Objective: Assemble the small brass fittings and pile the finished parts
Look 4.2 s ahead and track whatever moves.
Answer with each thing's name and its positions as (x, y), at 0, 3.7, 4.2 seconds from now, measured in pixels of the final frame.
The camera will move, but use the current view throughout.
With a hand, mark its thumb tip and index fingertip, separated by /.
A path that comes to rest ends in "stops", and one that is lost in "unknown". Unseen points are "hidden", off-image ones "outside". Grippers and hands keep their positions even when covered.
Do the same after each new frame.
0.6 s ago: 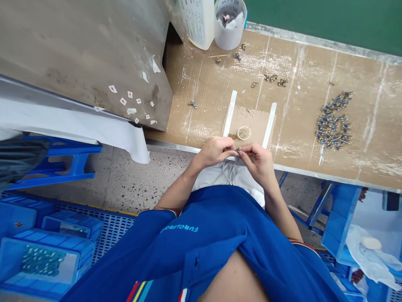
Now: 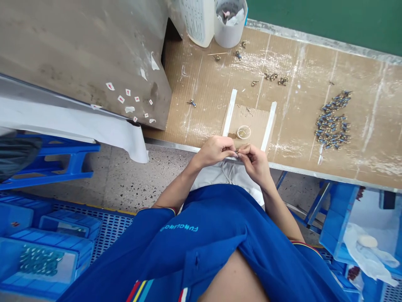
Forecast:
brass fitting with blue stem: (237, 152) hidden (366, 129)
small blue metal stem: hidden (161, 159) (225, 137)
left hand: (238, 153)/(231, 157) (167, 162)/(159, 156) (231, 135)/(229, 133)
right hand: (237, 153)/(240, 157) (371, 134)/(370, 155) (278, 140)/(275, 139)

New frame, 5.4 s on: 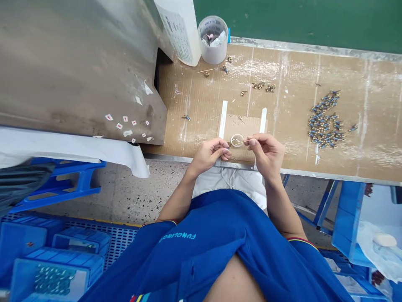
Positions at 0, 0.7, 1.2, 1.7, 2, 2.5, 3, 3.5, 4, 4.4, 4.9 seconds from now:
small blue metal stem: (227, 152) (228, 150) (228, 152) (226, 151) (227, 149) (230, 150) (229, 152) (231, 157) (237, 157) stops
small brass fitting: hidden hidden hidden hidden hidden hidden hidden (248, 159) (241, 156) stops
thin wooden toothpick: (242, 142) (234, 147) (246, 141) (267, 106) (277, 99) (293, 86) (286, 83) hidden hidden hidden hidden
left hand: (231, 150)/(227, 150) (232, 150)/(228, 151) (230, 151)/(227, 152) (227, 151)/(226, 151) (228, 149)/(226, 151) (234, 149)/(227, 147) (233, 151)/(227, 148) (231, 157)/(230, 158) (237, 158)/(235, 161) stops
right hand: (249, 139)/(246, 141) (239, 144)/(236, 147) (251, 140)/(248, 141) (266, 108)/(263, 107) (271, 87)/(268, 88) (282, 100)/(277, 104) (280, 101)/(273, 99) (250, 159)/(253, 157) (242, 156)/(242, 153) (240, 157)/(240, 154) (239, 158)/(238, 156)

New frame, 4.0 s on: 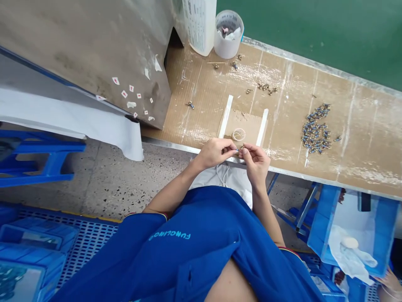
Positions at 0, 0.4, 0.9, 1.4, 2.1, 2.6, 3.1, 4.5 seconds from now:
right hand: (242, 149)/(242, 147) (240, 150)/(239, 148) (239, 151)/(238, 150) (238, 152)/(237, 156) (239, 151)/(237, 149) (237, 153)/(236, 153) (235, 154)/(235, 159) (237, 152)/(236, 157)

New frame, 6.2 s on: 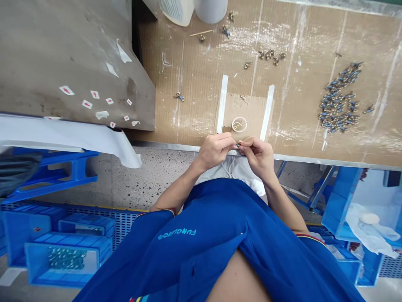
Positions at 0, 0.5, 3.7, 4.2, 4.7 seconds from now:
right hand: (239, 145)/(241, 151) (239, 146)/(239, 144) (366, 132)/(375, 128) (368, 132)/(371, 127) (370, 132)/(372, 128)

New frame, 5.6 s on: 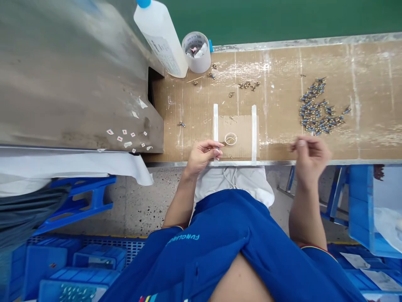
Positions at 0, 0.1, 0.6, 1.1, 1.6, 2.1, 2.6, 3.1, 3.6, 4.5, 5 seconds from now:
thin wooden toothpick: (291, 143) (258, 141) (245, 139) (232, 136) (231, 144) (229, 145) (234, 133) hidden hidden hidden hidden
small blue metal stem: (221, 148) (222, 150) (223, 151) (227, 151) (227, 150) (226, 149) (225, 149) (223, 151) (224, 152) (229, 152) (229, 157)
small brass fitting: hidden hidden hidden hidden hidden hidden hidden (254, 87) (256, 97) (231, 151) (231, 156)
left hand: (222, 151)/(221, 146) (224, 152)/(221, 148) (224, 151)/(222, 150) (230, 151)/(228, 151) (230, 151)/(228, 151) (229, 152)/(227, 151) (230, 152)/(226, 152) (227, 152)/(225, 152) (226, 153)/(226, 153) (228, 153)/(228, 157) (227, 156)/(228, 162)
right hand: (298, 138)/(296, 140) (260, 143)/(261, 139) (230, 136)/(227, 141) (236, 133)/(234, 139) (234, 139)/(232, 145) (233, 142)/(230, 146) (237, 135)/(234, 139) (255, 90)/(253, 87) (257, 96)/(258, 101) (229, 152)/(232, 152) (228, 157)/(233, 159)

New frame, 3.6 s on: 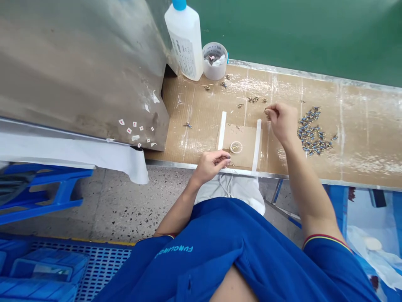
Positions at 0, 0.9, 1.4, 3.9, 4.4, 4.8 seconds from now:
small brass fitting: (264, 112) (236, 158) (235, 163) hidden hidden hidden
left hand: (232, 160)/(231, 160) (234, 160)/(232, 164) (232, 163)/(231, 168) unknown
right hand: (266, 111)/(266, 116) (235, 159)/(237, 160) (233, 164)/(237, 167) (339, 153)/(334, 149) (337, 153)/(333, 150) (333, 151)/(328, 151)

